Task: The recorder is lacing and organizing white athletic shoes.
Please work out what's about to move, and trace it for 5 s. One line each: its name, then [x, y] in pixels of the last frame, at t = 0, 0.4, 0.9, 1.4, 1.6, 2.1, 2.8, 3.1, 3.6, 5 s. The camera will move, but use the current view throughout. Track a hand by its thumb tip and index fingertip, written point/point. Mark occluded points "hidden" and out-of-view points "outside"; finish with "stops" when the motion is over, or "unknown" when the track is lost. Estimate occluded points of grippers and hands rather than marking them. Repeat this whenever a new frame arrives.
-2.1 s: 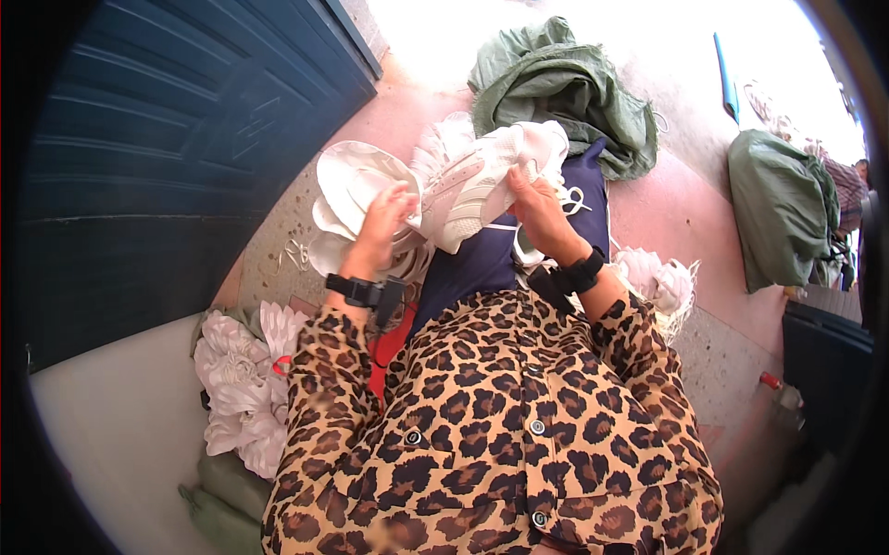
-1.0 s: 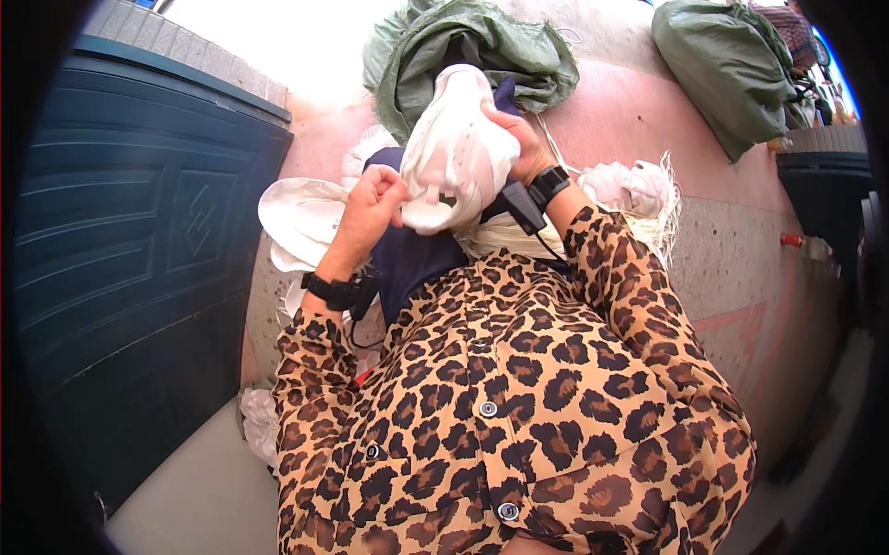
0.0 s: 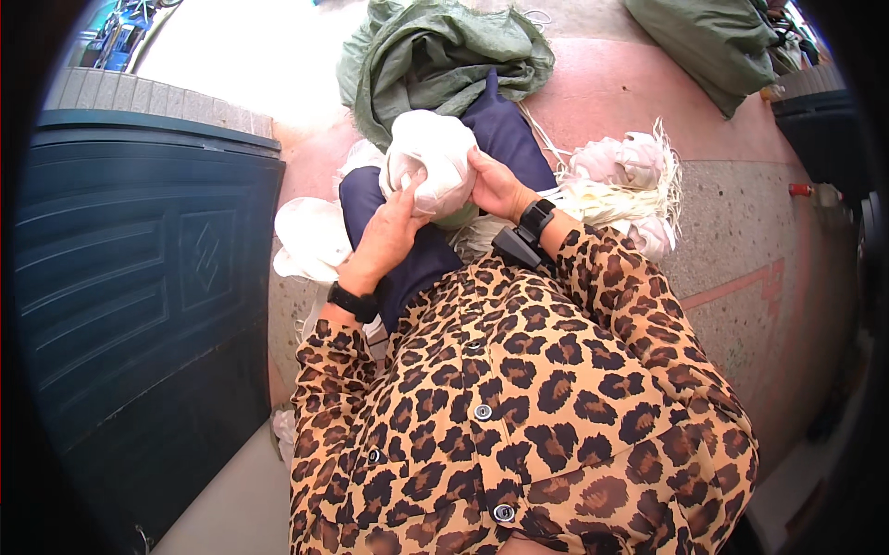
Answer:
white shoelace: hidden hidden hidden hidden hidden hidden [492, 109] [464, 206] [480, 182] [428, 148]
left hand: [426, 218]/[421, 176] [440, 224]/[446, 182] [445, 231]/[465, 208] [420, 190]/[408, 193] [421, 191]/[411, 194] [423, 188]/[416, 185] [413, 153]/[429, 175] [462, 192]/[468, 209] [475, 200]/[469, 209] [421, 150]/[406, 154]
right hand: [468, 146]/[446, 147] [474, 147]/[446, 150] [459, 182]/[467, 164] [468, 184]/[472, 173] [466, 185]/[470, 174] [526, 182]/[518, 169] [555, 115]/[554, 115] [469, 217]/[471, 215] [452, 118]/[440, 125] [437, 141]/[440, 143]

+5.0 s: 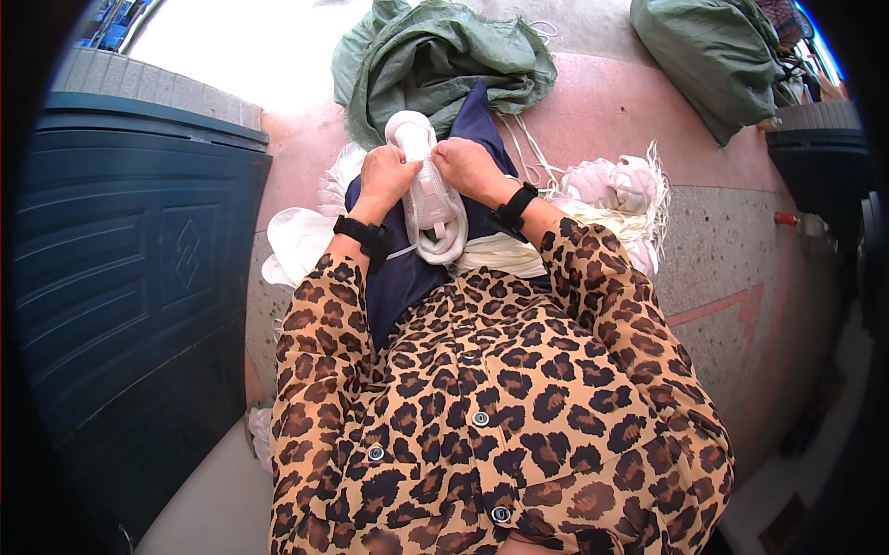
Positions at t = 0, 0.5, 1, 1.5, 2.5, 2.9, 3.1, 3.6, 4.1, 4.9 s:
white shoelace: [425, 161] [420, 161] [418, 160] [426, 167] [424, 163] [452, 158] [423, 158] [436, 154] [421, 162] [431, 163]
left hand: [418, 162]/[402, 164] [418, 162]/[406, 163] [414, 165]/[405, 152] [397, 169]/[393, 169] [148, 379]/[152, 372] [164, 269]/[161, 260] [308, 192]/[303, 179] [428, 164]/[430, 164] [422, 163]/[422, 162] [428, 169]/[424, 169]
right hand: [435, 156]/[438, 157] [425, 154]/[427, 161] [431, 152]/[428, 146] [449, 175]/[452, 164] [613, 161]/[605, 160] [790, 167]/[787, 151] [638, 129]/[626, 120] [446, 163]/[448, 164] [440, 163]/[439, 160] [452, 167]/[446, 161]

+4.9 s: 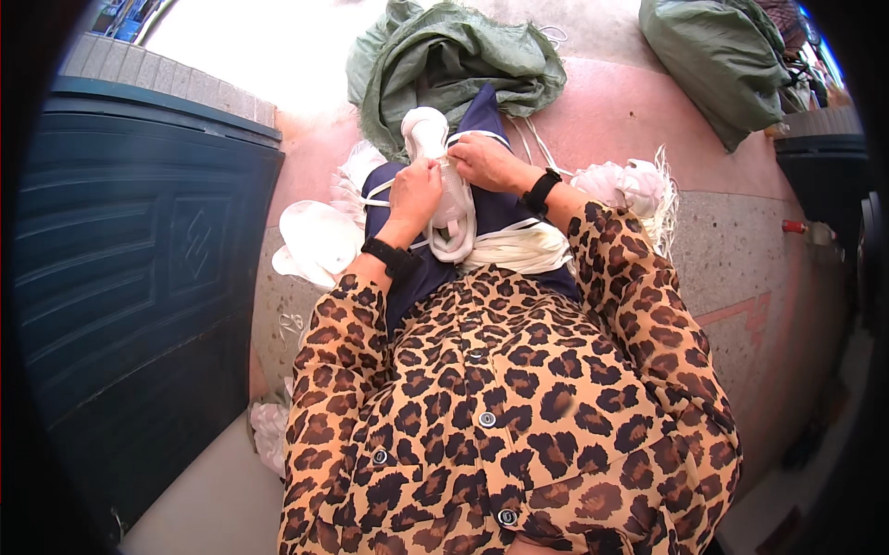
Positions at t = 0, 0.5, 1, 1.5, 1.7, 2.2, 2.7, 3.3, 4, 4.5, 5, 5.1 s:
white shoelace: [440, 160] [441, 152] [454, 156] [446, 146] [468, 187] [449, 179] [422, 159] [424, 159] [422, 163] [418, 165] [419, 162] [427, 161]
left hand: [438, 165]/[434, 166] [446, 171]/[441, 169] [396, 176]/[403, 181] [437, 134]/[432, 137] [433, 144]/[428, 143] [407, 168]/[411, 172] [408, 162]/[408, 163] [416, 159]/[412, 162] [423, 179]/[413, 179] [417, 172]/[417, 170] [424, 198]/[425, 179] [441, 216]/[444, 198]
right hand: [461, 164]/[455, 159] [456, 167]/[444, 156] [727, 179]/[730, 168] [452, 160]/[460, 173] [457, 240]/[476, 241] [506, 147]/[505, 153] [432, 159]/[429, 150] [440, 182]/[430, 170] [435, 183]/[434, 178] [429, 176]/[432, 176] [456, 204]/[458, 200] [475, 233]/[478, 228]

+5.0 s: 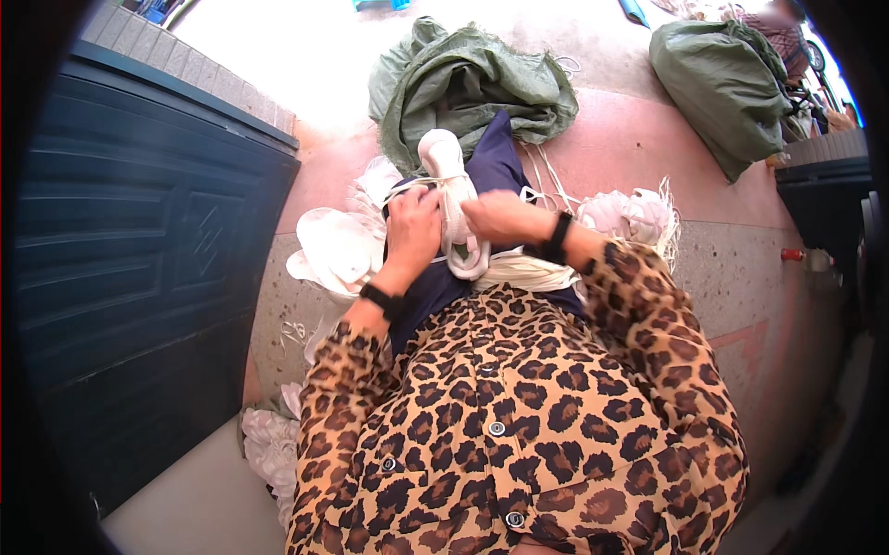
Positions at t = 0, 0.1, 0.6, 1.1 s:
white shoelace: [438, 180] [447, 179] [470, 190] [443, 183]
left hand: [441, 215]/[443, 197] [457, 233]/[461, 217] [479, 209]/[486, 207] [450, 198]/[452, 199]
right hand: [471, 224]/[472, 220] [489, 252]/[491, 248] [499, 174]/[493, 196] [450, 187]/[438, 192]

